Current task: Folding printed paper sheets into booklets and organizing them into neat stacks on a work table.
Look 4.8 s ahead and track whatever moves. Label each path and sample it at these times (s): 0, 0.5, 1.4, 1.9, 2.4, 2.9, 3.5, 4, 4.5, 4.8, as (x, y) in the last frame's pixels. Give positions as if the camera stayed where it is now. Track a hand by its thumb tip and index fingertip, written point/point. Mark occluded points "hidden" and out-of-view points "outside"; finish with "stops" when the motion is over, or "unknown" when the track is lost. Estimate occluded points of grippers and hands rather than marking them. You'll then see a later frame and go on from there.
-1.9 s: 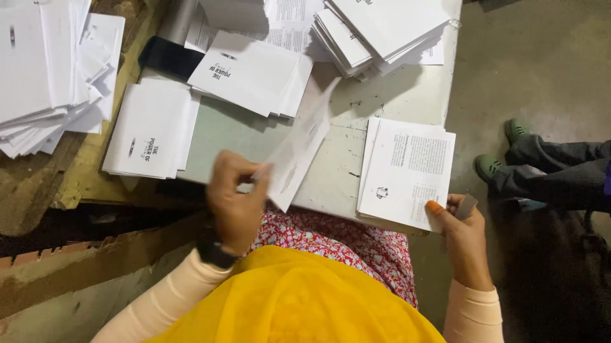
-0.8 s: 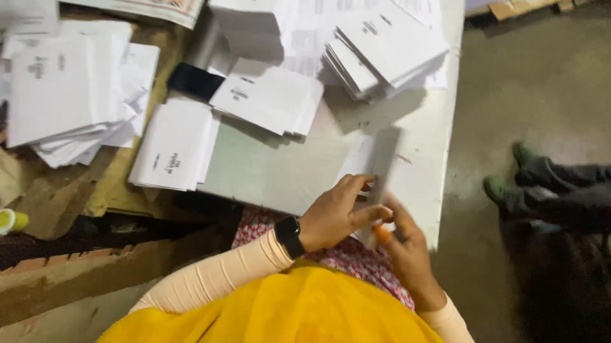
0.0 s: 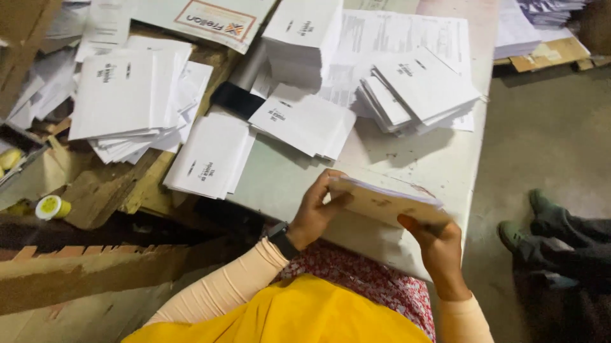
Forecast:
flat metal folding strip: (434, 231) (422, 220) (411, 230) (398, 222) (359, 221) (344, 171) (362, 134) (372, 152) (421, 206) (434, 217)
booklet of folded sheets with title page: (390, 200) (385, 195) (372, 190) (341, 204) (302, 183) (292, 134) (306, 122) stops
left hand: (350, 198)/(349, 182) (358, 198)/(356, 180) (344, 189)/(341, 176) (312, 204)/(316, 199) (277, 194)/(280, 189) (277, 157)/(274, 152) (284, 157)/(279, 150) (241, 185)/(239, 178) (227, 184)/(226, 182) (354, 146)/(358, 137)
right hand: (400, 219)/(407, 201) (388, 210)/(401, 209) (389, 215)/(394, 208) (371, 213)/(379, 207) (336, 214)/(338, 220) (321, 157)/(327, 158) (341, 128)/(346, 127) (345, 142)/(352, 137) (410, 181)/(392, 185) (437, 190)/(410, 191)

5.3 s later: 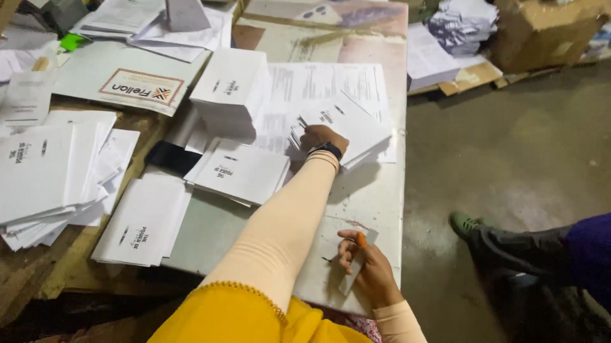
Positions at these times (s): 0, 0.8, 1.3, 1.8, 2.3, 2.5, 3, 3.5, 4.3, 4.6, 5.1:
flat metal folding strip: (357, 262) (369, 265) (309, 289) (282, 265) (285, 271) (294, 272) (322, 264) (366, 265) (386, 276) (385, 282) (371, 264)
bundle of folded pages with umbrella picture: (349, 131) (294, 203) (275, 237) (275, 242) (268, 246) (265, 246) (252, 258) (231, 261) (233, 252) stops
folded title sheet printed 'The Power of': (349, 128) (294, 202) (264, 238) (268, 238) (270, 247) (281, 248) (331, 225) (329, 253) (332, 242) stops
left hand: (345, 146)/(307, 133) (273, 219)/(267, 201) (241, 259)/(240, 239) (253, 279)/(250, 252) (245, 271)/(249, 257) (237, 268)/(242, 254) (214, 278)/(209, 251) (199, 284)/(203, 261) (321, 286)/(319, 276) (319, 282)/(317, 278) (311, 293)/(317, 261)
right hand: (361, 237)/(340, 238) (368, 240)/(348, 242) (298, 262)/(289, 263) (255, 255)/(265, 248) (265, 263)/(269, 262) (280, 266)/(282, 249) (318, 261)/(315, 237) (341, 270)/(366, 265) (362, 270)/(367, 274) (369, 248)/(366, 262) (354, 275)/(365, 258)

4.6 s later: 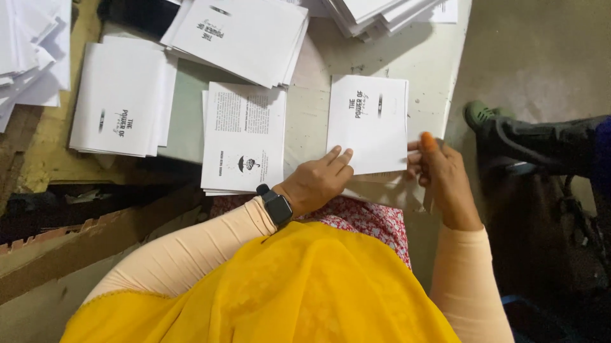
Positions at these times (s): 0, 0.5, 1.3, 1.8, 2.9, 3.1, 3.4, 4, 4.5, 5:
flat metal folding strip: (431, 176) (413, 155) (412, 155) (417, 158) (332, 129) (333, 116) (331, 160) (328, 178) (442, 192) (364, 211)
folded title sheet printed 'The Power of': (368, 125) (370, 129) (370, 128) (366, 130) (358, 125) (355, 128) (355, 130) (353, 129) (363, 133) (370, 132)
left hand: (348, 174)/(347, 169) (339, 185)/(350, 151) (347, 193)/(364, 174) (348, 194)/(361, 176) (344, 189)/(338, 192) (343, 186)/(340, 186) (346, 195)/(343, 198) (344, 195)/(344, 200) (344, 174)/(341, 168) (317, 168)/(317, 163)
right hand: (419, 137)/(407, 153) (391, 168)/(405, 149) (390, 169)/(401, 154) (388, 163)/(404, 141) (336, 128)/(324, 101) (336, 114)/(323, 90) (333, 153)/(314, 137) (348, 176)/(319, 173) (425, 194)/(405, 182) (358, 198)/(341, 173)

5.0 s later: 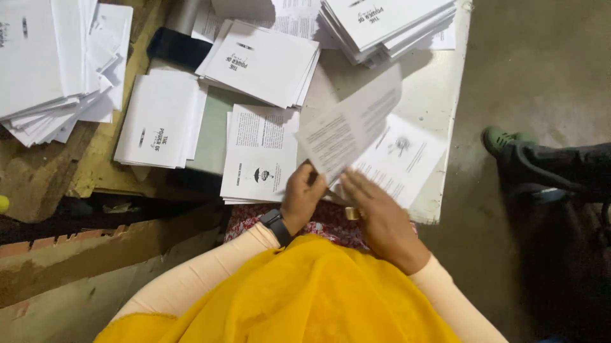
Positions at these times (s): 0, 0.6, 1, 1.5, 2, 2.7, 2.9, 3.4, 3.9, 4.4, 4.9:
flat metal folding strip: (368, 214) (365, 206) (389, 159) (392, 146) (453, 143) (457, 140) (460, 138) (459, 137) (470, 139) (433, 135) (382, 157)
folded title sheet printed 'The Power of': (372, 143) (361, 147) (359, 147) (347, 146) (368, 153) (374, 155) (376, 157) (379, 155) (376, 154) (370, 148) (374, 144)
left hand: (325, 178)/(325, 174) (314, 167)/(290, 146) (312, 166)/(300, 168) (299, 165)/(262, 117) (354, 112)/(359, 109) (351, 113)/(359, 95) (352, 117)/(364, 88) (357, 111)/(374, 108) (358, 142)/(383, 127) (379, 167)/(385, 128) (379, 169)/(376, 112)
right hand: (362, 203)/(345, 179) (342, 196)/(327, 174) (371, 149)/(360, 129) (366, 149)/(391, 139) (416, 160)/(442, 144) (442, 140)/(450, 145) (448, 140)/(450, 139) (450, 138)/(454, 131) (451, 137)/(465, 128) (427, 133)/(442, 115) (374, 155)/(380, 152)

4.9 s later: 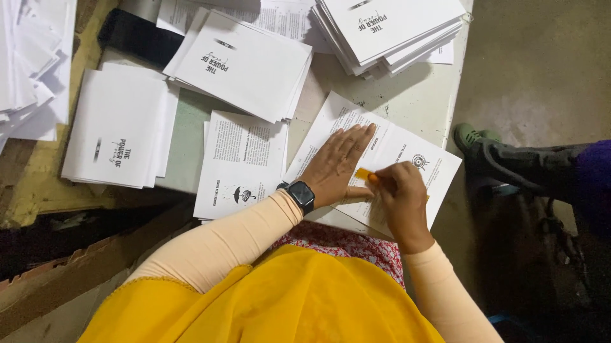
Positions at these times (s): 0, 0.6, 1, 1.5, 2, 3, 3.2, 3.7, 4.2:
flat metal folding strip: (380, 181) (406, 129) (389, 166) (379, 211) (382, 184) (400, 189) (401, 189) (411, 186) (407, 193)
folded title sheet printed 'The Power of': (372, 167) (373, 168) (372, 167) (376, 173) (375, 169) (380, 172) (375, 174) (378, 183) (373, 174)
left hand: (377, 194)/(377, 133) (376, 195)/(379, 146) (356, 153)/(372, 140) (365, 165)/(380, 148) (371, 206)/(372, 127) (315, 177)/(305, 121) (318, 176)/(302, 133) (310, 184)/(308, 173) (313, 185)/(305, 157)
right hand: (372, 178)/(378, 175) (400, 123)/(412, 123) (386, 164)/(386, 161) (364, 214)/(356, 212) (373, 185)/(376, 179) (395, 182)/(402, 179) (396, 182)/(399, 179) (415, 178)/(410, 180) (413, 170)/(403, 171)

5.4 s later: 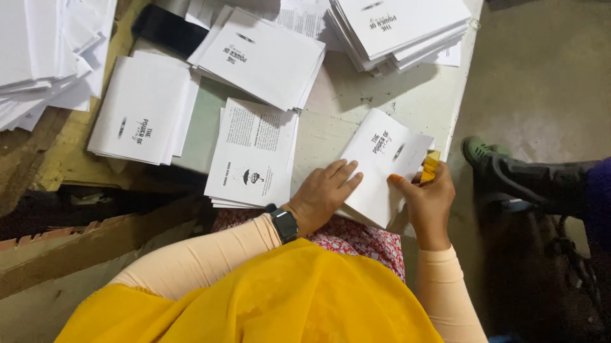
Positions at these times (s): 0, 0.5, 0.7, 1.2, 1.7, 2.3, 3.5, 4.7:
left hand: (345, 182)/(361, 173) (333, 204)/(348, 192) (334, 206)/(349, 192) (338, 197)/(354, 179) (339, 198)/(355, 180) (340, 203)/(362, 195) (342, 211)/(362, 203) (343, 212)/(358, 202)
right hand: (393, 175)/(420, 168) (388, 180)/(416, 169) (388, 183)/(417, 168) (387, 182)/(416, 167) (387, 186)/(414, 166) (389, 185)/(416, 167) stops

